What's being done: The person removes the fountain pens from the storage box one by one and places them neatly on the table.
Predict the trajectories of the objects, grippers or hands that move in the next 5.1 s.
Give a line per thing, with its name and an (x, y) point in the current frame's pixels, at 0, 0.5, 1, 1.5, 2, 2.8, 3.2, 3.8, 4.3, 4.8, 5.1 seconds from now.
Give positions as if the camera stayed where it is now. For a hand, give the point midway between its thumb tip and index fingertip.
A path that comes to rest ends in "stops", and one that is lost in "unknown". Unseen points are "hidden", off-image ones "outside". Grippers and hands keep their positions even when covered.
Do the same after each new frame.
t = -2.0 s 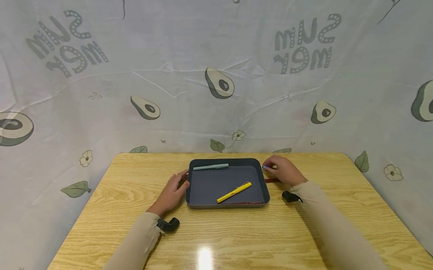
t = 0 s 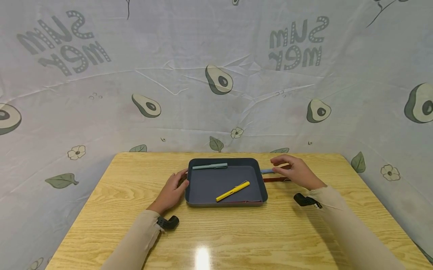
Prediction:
yellow fountain pen: (233, 191) (233, 191) (233, 191) (233, 191) (233, 191) (233, 191) (232, 190) (231, 183) (232, 186) (233, 183) (234, 179)
right hand: (275, 165) (273, 165) (267, 164) (257, 168) (249, 173) (243, 179) (243, 183) (245, 183) (250, 185) (249, 182) (250, 177)

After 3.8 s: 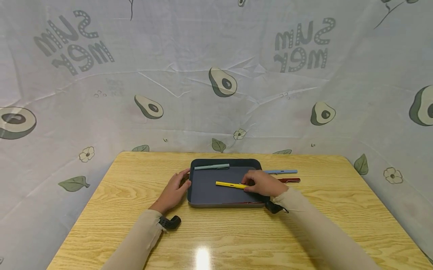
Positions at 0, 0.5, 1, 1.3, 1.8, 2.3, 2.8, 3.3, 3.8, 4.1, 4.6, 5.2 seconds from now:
yellow fountain pen: (233, 185) (235, 189) (235, 186) (236, 182) (239, 177) (244, 176) (253, 172) (264, 168) (280, 170) (286, 169) (284, 173) (282, 174)
right hand: (247, 188) (252, 190) (251, 187) (252, 182) (256, 177) (260, 174) (268, 171) (279, 167) (293, 169) (300, 168) (297, 171) (295, 172)

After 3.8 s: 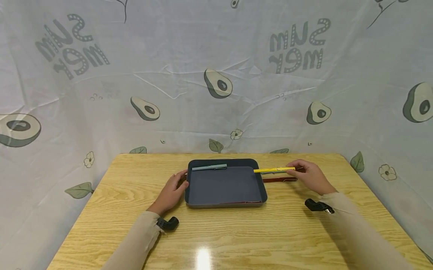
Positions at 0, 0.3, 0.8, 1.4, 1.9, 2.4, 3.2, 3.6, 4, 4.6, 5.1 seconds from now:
left hand: (193, 175) (193, 175) (193, 175) (192, 175) (192, 175) (193, 175) (193, 175) (192, 172) (193, 168) stops
right hand: (290, 169) (296, 168) (293, 171) (292, 172) (293, 171) (281, 164) (266, 164) (254, 164) (239, 165) (227, 168) (228, 170)

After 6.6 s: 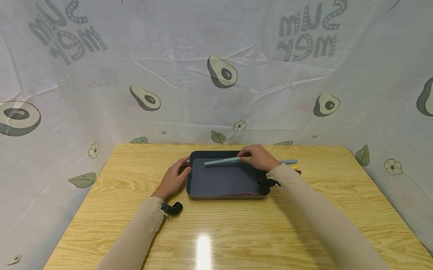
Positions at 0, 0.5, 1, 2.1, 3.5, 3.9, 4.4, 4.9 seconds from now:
pale green fountain pen: (223, 160) (234, 155) (248, 148) (265, 150) (279, 150) (281, 152) (279, 155) (279, 158)
right hand: (242, 159) (255, 154) (268, 150) (285, 150) (300, 149) (300, 150) (293, 153) (295, 156)

